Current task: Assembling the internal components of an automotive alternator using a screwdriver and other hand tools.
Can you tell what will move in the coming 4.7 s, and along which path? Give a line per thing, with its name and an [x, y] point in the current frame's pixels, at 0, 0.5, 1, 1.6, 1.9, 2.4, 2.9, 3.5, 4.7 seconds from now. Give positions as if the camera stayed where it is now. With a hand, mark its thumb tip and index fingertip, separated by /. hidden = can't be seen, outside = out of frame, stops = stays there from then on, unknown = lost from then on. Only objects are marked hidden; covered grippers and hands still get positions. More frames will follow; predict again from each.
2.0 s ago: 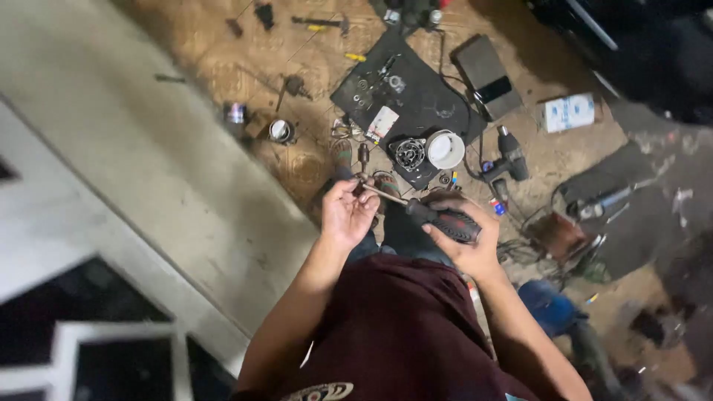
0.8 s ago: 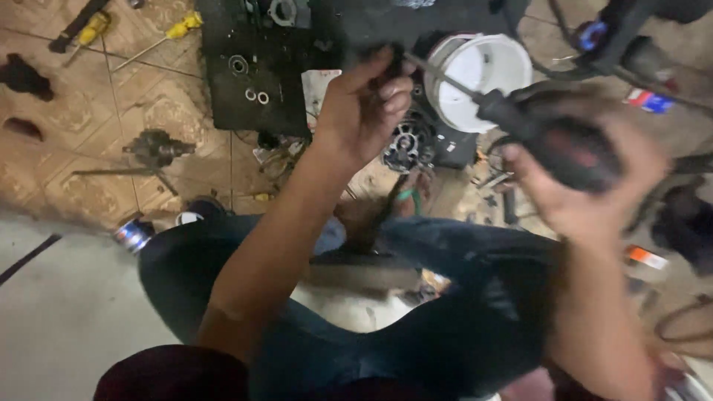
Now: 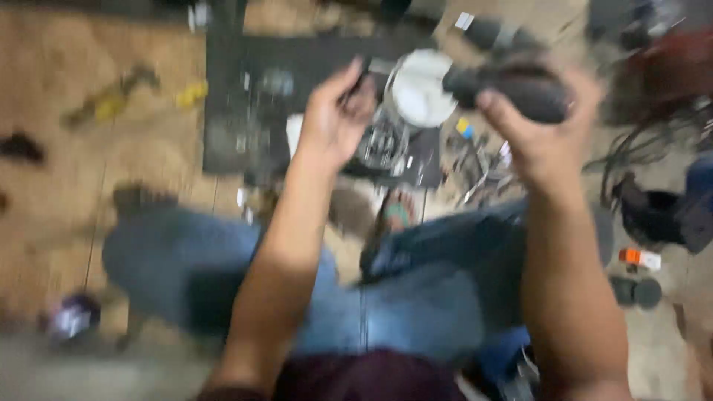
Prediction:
large black-handled screwdriver: [479, 85] [452, 107] [440, 108] [434, 100] [426, 70] [394, 93] [388, 104] [390, 110] [357, 96]
small black brush holder: [362, 74] [357, 93] [348, 94] [346, 95] [357, 96] [357, 124] [353, 123] [354, 120] [335, 108]
left hand: [350, 59]/[358, 62] [343, 90]/[353, 93] [337, 96]/[343, 94] [337, 94]/[344, 92] [350, 103]/[352, 96] [359, 129]/[364, 117] [353, 137]/[359, 121] [355, 136]/[365, 128] [345, 119]/[341, 106]
right hand: [484, 94]/[536, 55] [453, 118]/[463, 88] [445, 121]/[453, 91] [424, 124]/[451, 69] [428, 80]/[449, 54] [400, 108]/[398, 63] [398, 124]/[395, 81] [394, 129]/[396, 92] [370, 111]/[366, 71]

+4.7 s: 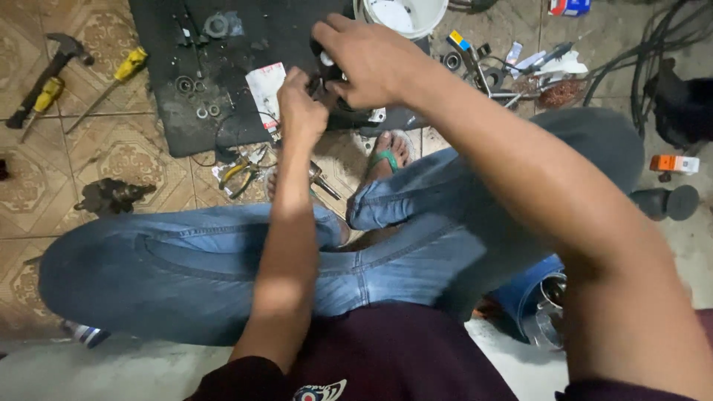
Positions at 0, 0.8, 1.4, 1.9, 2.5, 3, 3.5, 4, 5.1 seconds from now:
large black-handled screwdriver: [325, 67] [330, 77] [326, 81] [342, 73] hidden hidden [362, 77] [365, 79] [383, 58]
round metal alternator housing: [350, 89] [350, 89] [350, 89] [353, 82] [350, 72] [339, 74] [337, 74] [337, 71] [357, 62]
left hand: [326, 94]/[320, 81] [340, 94]/[338, 95] [333, 101]/[337, 90] [352, 109]/[321, 92] [372, 109]/[327, 67] [375, 107]/[320, 80] [373, 110]/[319, 83] [373, 105]/[320, 84] [378, 88]/[341, 56]
right hand: [344, 82]/[328, 36] [321, 70]/[346, 55] [358, 89]/[332, 63] [371, 86]/[352, 70] [351, 98]/[383, 76] [352, 105]/[357, 77] [358, 90]/[370, 68] [379, 97]/[368, 53] [394, 78]/[392, 47]

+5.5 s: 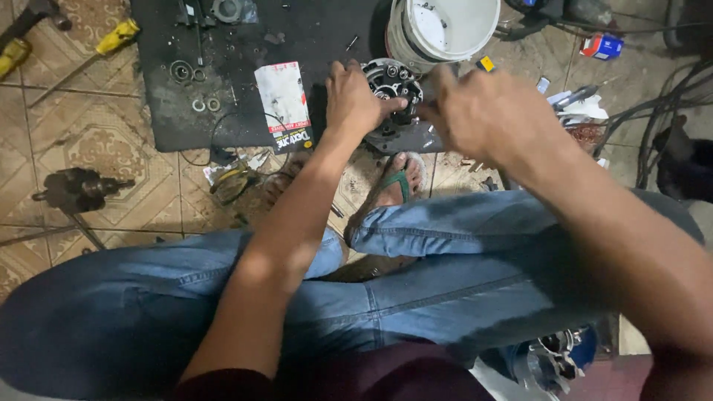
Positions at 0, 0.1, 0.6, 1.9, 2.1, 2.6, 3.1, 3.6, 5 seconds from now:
large black-handled screwdriver: [432, 94] [435, 86] [450, 79] [442, 81] [436, 96] [447, 104] [474, 81] [443, 80] [414, 77]
left hand: [401, 103]/[355, 73] [400, 103]/[352, 73] [403, 106]/[352, 73] [405, 106]/[352, 70] [404, 107]/[353, 72] [405, 101]/[346, 69] [378, 63]/[378, 58] [408, 114]/[382, 102] [401, 144]/[388, 99]
right hand: [427, 102]/[455, 76] [432, 111]/[465, 79] [447, 116]/[456, 90] [453, 121]/[452, 90] [427, 109]/[452, 84] [457, 120]/[456, 96] [495, 97]/[490, 62] [461, 93]/[455, 60] [441, 80]/[436, 66]

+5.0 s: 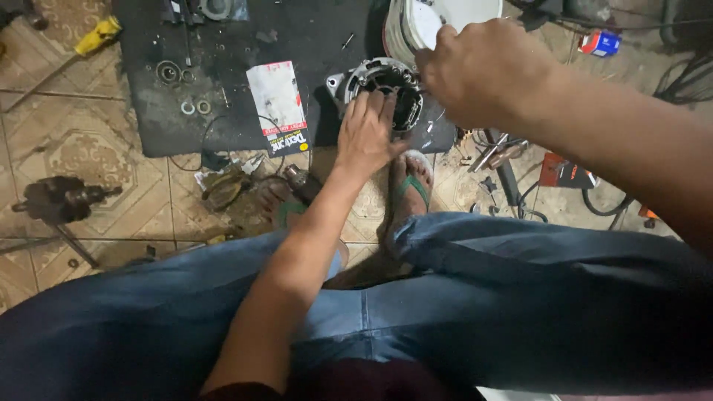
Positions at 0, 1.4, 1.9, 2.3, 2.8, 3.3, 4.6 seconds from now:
large black-handled screwdriver: [426, 69] [412, 63] [424, 80] [435, 85] [435, 74] [434, 69] [436, 51]
left hand: [406, 139]/[393, 92] [408, 131]/[393, 100] [406, 139]/[393, 95] [406, 142]/[391, 93] [406, 141]/[391, 96] [402, 138]/[389, 96] [406, 153]/[396, 124]
right hand: [455, 72]/[449, 57] [434, 78]/[439, 82] [451, 88]/[432, 71] [439, 83]/[457, 64] [447, 75]/[456, 63] [440, 70]/[459, 62] [458, 71]/[455, 56]

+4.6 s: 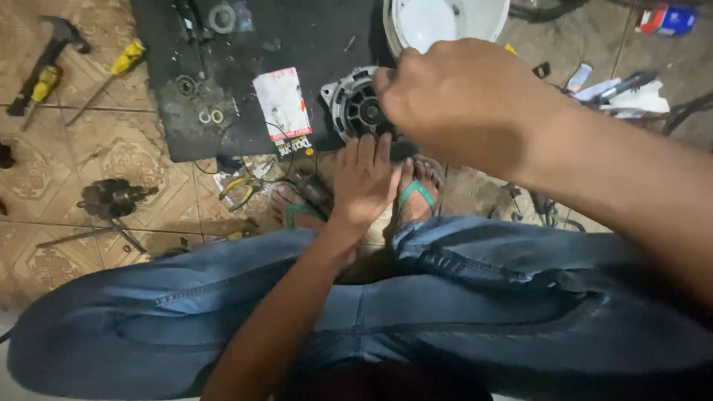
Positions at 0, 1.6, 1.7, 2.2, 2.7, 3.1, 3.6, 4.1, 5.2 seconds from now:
large black-handled screwdriver: [387, 82] [422, 115] [432, 108] [419, 49] [423, 41] [414, 46] [404, 76] [428, 85] [387, 127]
left hand: [399, 163]/[384, 136] [382, 158]/[377, 137] [386, 156]/[379, 135] [326, 125]/[331, 95] [301, 116]/[311, 101] [300, 118]/[313, 101] [296, 113]/[307, 108] [299, 116]/[311, 115] [386, 167]/[382, 129]
right hand: [410, 103]/[410, 85] [439, 145]/[423, 103] [453, 145]/[428, 72] [446, 83]/[456, 35] [463, 51]/[493, 27] [458, 48]/[484, 18] [462, 109]/[416, 57] [483, 115]/[460, 57] [424, 139]/[428, 136]

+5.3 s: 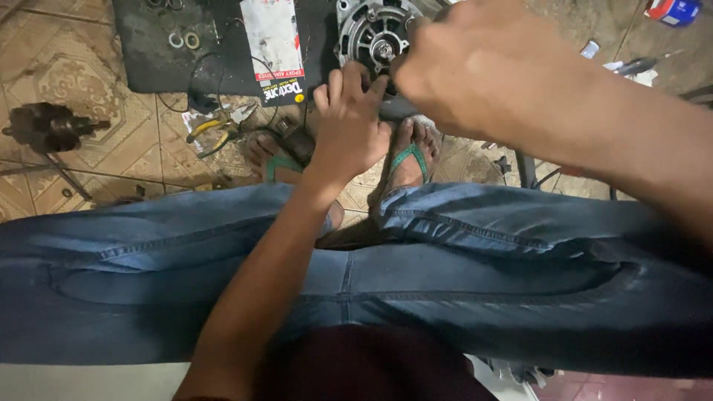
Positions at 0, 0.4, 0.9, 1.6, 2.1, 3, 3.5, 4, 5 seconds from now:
large black-handled screwdriver: [401, 61] [390, 67] hidden hidden hidden [409, 89] [380, 89] [388, 96] [386, 83]
round metal alternator housing: [382, 45] [378, 42] [378, 59] [394, 57] [390, 55] [389, 58] [389, 55] [389, 57] [383, 58]
left hand: [381, 119]/[383, 80] [379, 110]/[384, 65] [400, 89]/[362, 33] [414, 102]/[361, 36] [412, 96]/[364, 37] [420, 113]/[358, 28] [415, 110]/[356, 27] [419, 107]/[381, 53] [415, 107]/[350, 35]
right hand: [434, 83]/[447, 85] [424, 75]/[435, 80] [374, 71]/[396, 76] [417, 95]/[418, 68] [405, 89]/[406, 80] [423, 112]/[421, 97] [403, 101]/[411, 84] [414, 114]/[403, 89] [395, 126]/[395, 79]

